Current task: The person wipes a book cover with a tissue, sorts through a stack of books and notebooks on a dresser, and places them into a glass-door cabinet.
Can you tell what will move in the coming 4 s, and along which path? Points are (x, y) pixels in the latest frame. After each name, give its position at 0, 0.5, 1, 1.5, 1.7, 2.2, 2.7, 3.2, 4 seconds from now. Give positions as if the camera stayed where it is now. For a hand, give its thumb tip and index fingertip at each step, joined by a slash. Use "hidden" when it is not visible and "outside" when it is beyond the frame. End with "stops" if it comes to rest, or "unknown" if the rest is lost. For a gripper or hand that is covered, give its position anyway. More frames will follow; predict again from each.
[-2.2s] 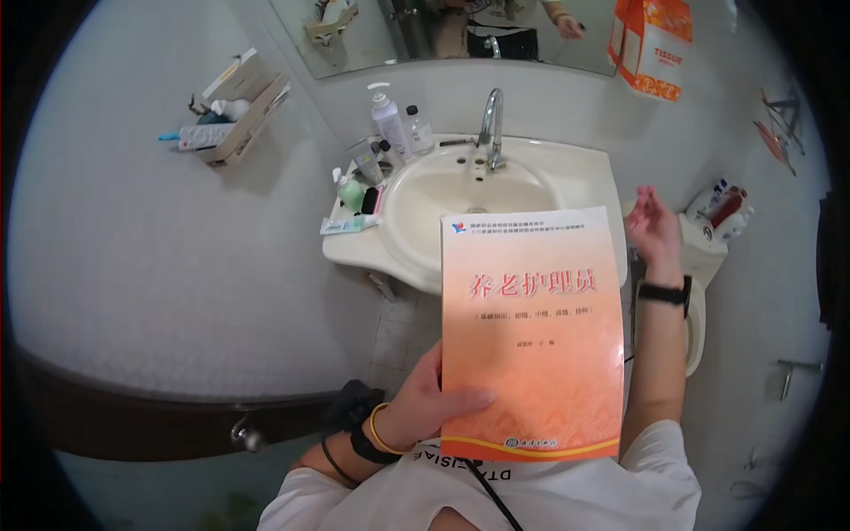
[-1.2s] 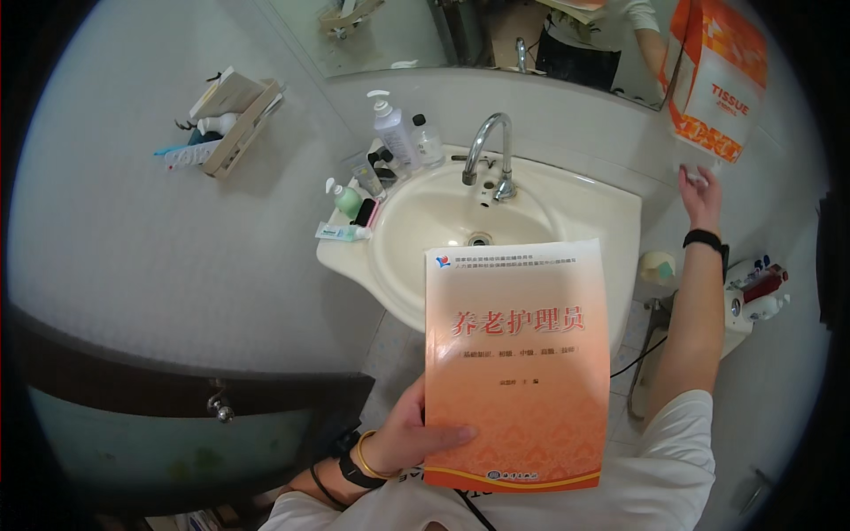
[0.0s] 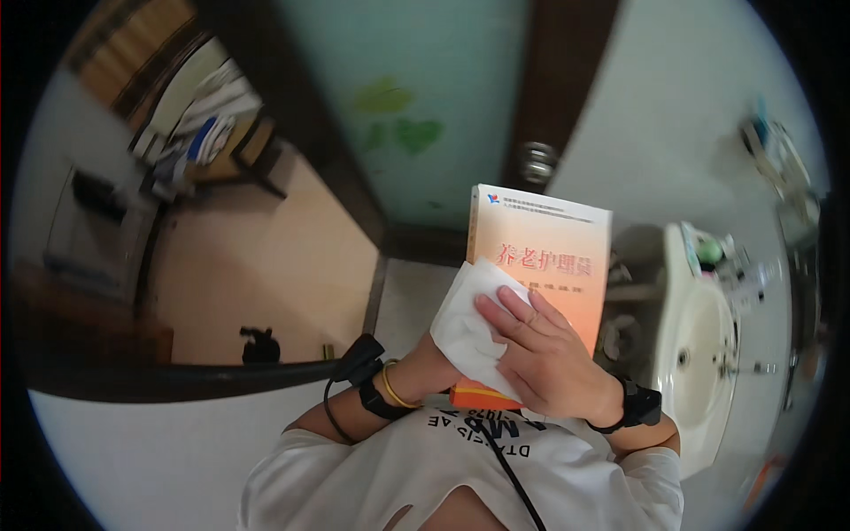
orange textbook: (538, 292) (263, 278) (235, 194) (210, 137) (200, 117) (195, 89) (239, 27) outside outside
white tissue: (473, 319) (273, 196) (210, 117) (211, 101) (174, 139) (206, 64) (227, 30) outside outside
left hand: (505, 337)/(508, 287) (269, 328)/(257, 284) (234, 238)/(226, 213) (206, 155)/(211, 141) (188, 145)/(194, 131) (184, 102)/(193, 95) (229, 37)/(232, 35) outside outside
right hand: (505, 369)/(499, 348) (289, 224)/(271, 210) (226, 136)/(207, 136) (223, 108)/(208, 107) (190, 129)/(178, 126) (211, 70)/(206, 65) (233, 32)/(227, 29) outside outside

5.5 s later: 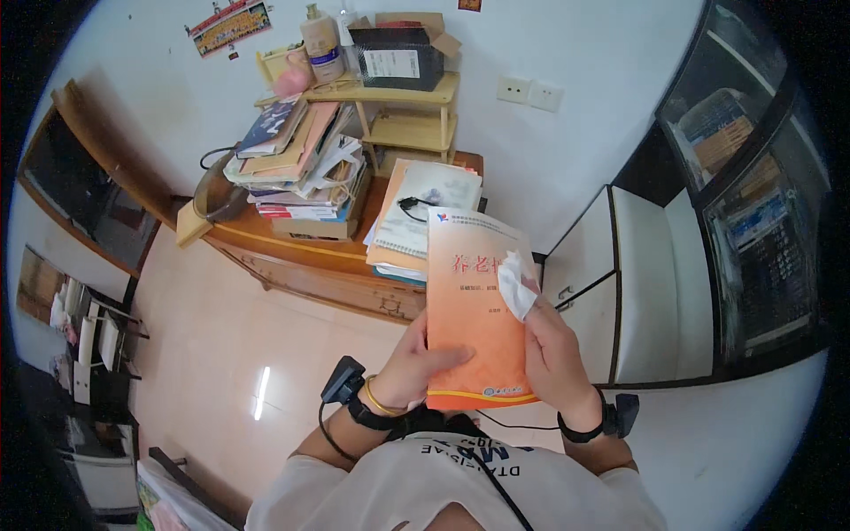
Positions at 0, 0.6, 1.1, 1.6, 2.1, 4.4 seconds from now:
orange textbook: (481, 312) (445, 179) (498, 190) (589, 210) (568, 236) (577, 240)
white tissue: (517, 283) (466, 155) (523, 185) (646, 300) (631, 218) (616, 183)
left hand: (467, 347)/(466, 296) (430, 200)/(436, 176) (495, 203)/(490, 186) (577, 215)/(572, 201) (560, 241)/(552, 231) (571, 246)/(564, 239)
right hand: (533, 316)/(511, 285) (472, 181)/(456, 166) (538, 204)/(521, 182) (631, 298)/(644, 299) (614, 219)/(624, 219) (609, 193)/(613, 183)

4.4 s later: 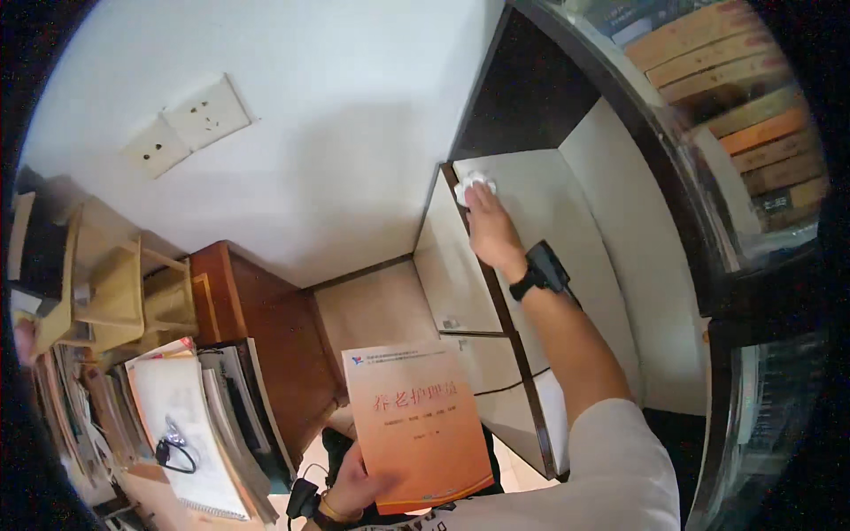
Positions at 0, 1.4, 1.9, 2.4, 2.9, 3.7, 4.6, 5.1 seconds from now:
orange textbook: (417, 426) (407, 420) (388, 465) (372, 482) (385, 482) outside outside outside
white tissue: (474, 187) (554, 172) (640, 382) (578, 445) (529, 269) (593, 320) hidden hidden
left hand: (403, 472)/(392, 431) (394, 462)/(383, 426) (363, 510)/(357, 466) (348, 523)/(344, 478) (372, 523)/(356, 481) outside unknown
right hand: (467, 213)/(469, 188) (539, 178)/(550, 173) (611, 358)/(625, 360) (552, 424)/(573, 432) (472, 274)/(511, 257) (556, 326)/(558, 318) outside outside

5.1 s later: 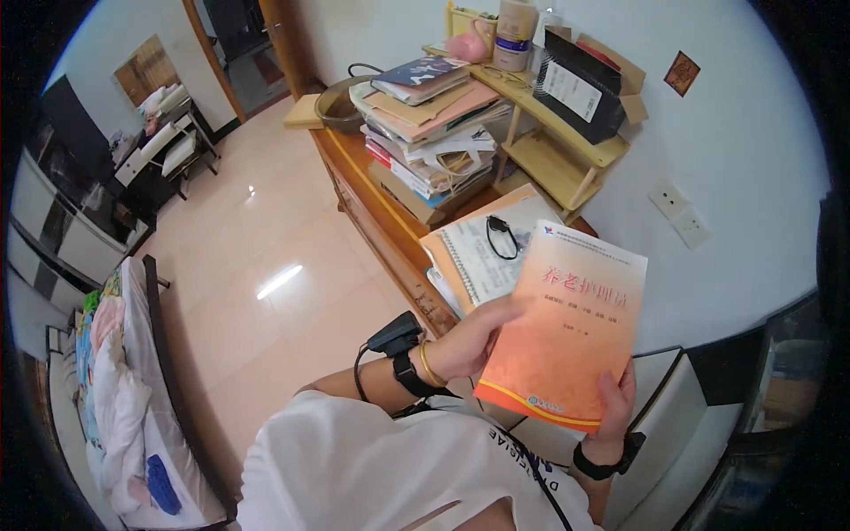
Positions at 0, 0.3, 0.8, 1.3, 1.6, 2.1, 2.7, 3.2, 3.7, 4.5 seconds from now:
orange textbook: (568, 327) (589, 315) (623, 314) (585, 291) (556, 251) (587, 290) (603, 342) (613, 434) (613, 508) (617, 501)
white tissue: hidden hidden (614, 401) (581, 374) (552, 325) (576, 363) hidden hidden hidden hidden
green cloth: hidden (469, 282) (393, 193) (402, 198) stops
short black cable: (502, 238) (502, 238) (502, 238) (502, 238) (502, 238) (509, 228) (493, 218) (615, 293) (639, 365) (654, 442)
left hand: (525, 305)/(549, 302) (442, 259)/(441, 244) (392, 189)/(386, 179) (418, 198)/(405, 191) (467, 198)/(462, 192) (524, 233)/(527, 208) (518, 229)/(511, 213) (641, 318)/(640, 313) (619, 480)/(613, 470) (657, 442)/(658, 439)
right hand: (601, 370)/(607, 339) (635, 357)/(617, 327) (656, 347)/(639, 323) (621, 324)/(606, 305) (584, 278)/(576, 264) (612, 320)/(601, 303) (614, 375)/(608, 359) (614, 459)/(617, 448) (604, 518)/(605, 522) (606, 516)/(606, 519)

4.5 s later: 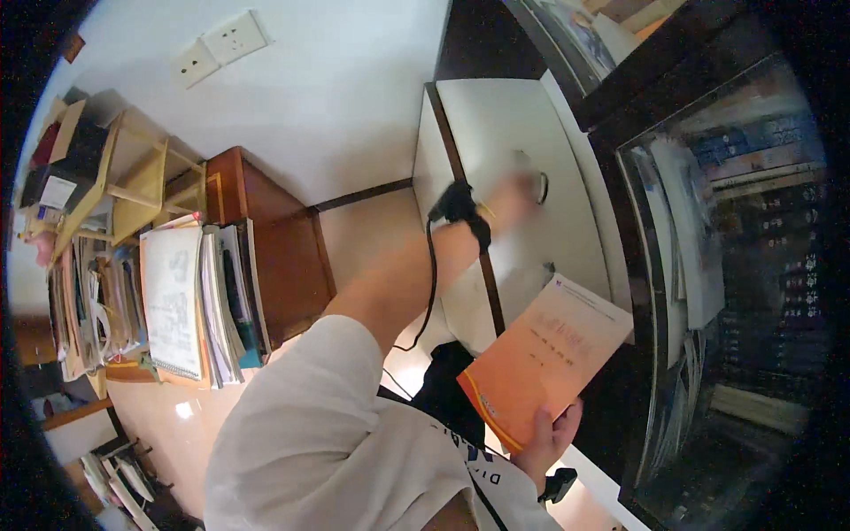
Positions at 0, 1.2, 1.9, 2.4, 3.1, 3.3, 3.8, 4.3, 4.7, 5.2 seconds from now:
orange textbook: (547, 360) (321, 371) (118, 421) (125, 410) (122, 358) (124, 358) (145, 341) (148, 330) (149, 348) (122, 360)
white tissue: hidden hidden (172, 229) (205, 170) (186, 193) stops
short black cable: (539, 187) hidden hidden hidden hidden hidden hidden (525, 394) stops
white spiral notebook: (174, 299) (174, 299) (174, 299) (174, 299) (169, 262) (176, 273) (148, 368) (187, 285) (224, 316) (197, 345)
left hand: (536, 198)/(534, 189) (264, 419)/(277, 366) (144, 470)/(130, 445) (136, 455)/(129, 428) (134, 403)/(128, 376) (136, 402)/(129, 377) (153, 375)/(146, 359) (152, 371)/(148, 349) (150, 388)/(143, 362) (127, 405)/(122, 376)
right hand: (545, 404)/(558, 388) (396, 411)/(396, 365) (176, 232)/(177, 210) (207, 183)/(206, 171) (182, 294)/(160, 293) (187, 314)/(163, 303) (193, 337)/(167, 315) (193, 320)/(176, 300) (202, 356)/(204, 334) (179, 377)/(175, 356)

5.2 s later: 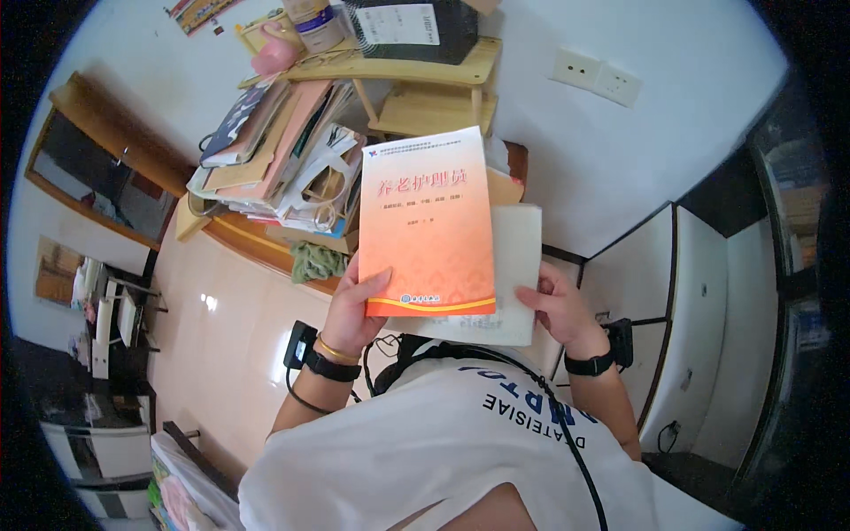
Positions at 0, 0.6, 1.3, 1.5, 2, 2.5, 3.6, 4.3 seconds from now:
orange textbook: (428, 226) (410, 217) (430, 221) (430, 223) (346, 217) (429, 230) (392, 230) (262, 195)
white spiral notebook: (511, 275) (501, 257) (459, 265) (462, 269) (456, 239) (525, 207) (458, 230) (581, 173)
left hand: (386, 271)/(387, 238) (362, 280)/(370, 237) (400, 251)/(395, 237) (401, 257)/(394, 239) (320, 296)/(317, 249) (397, 289)/(390, 242) (378, 234)/(399, 230) (214, 262)/(210, 235)
right hand: (514, 290)/(505, 269) (469, 329)/(458, 329) (673, 280)/(662, 284) (666, 265)/(654, 271) (512, 251)/(523, 258) (549, 245)/(543, 238) (511, 255)/(507, 259) (632, 240)/(622, 225)

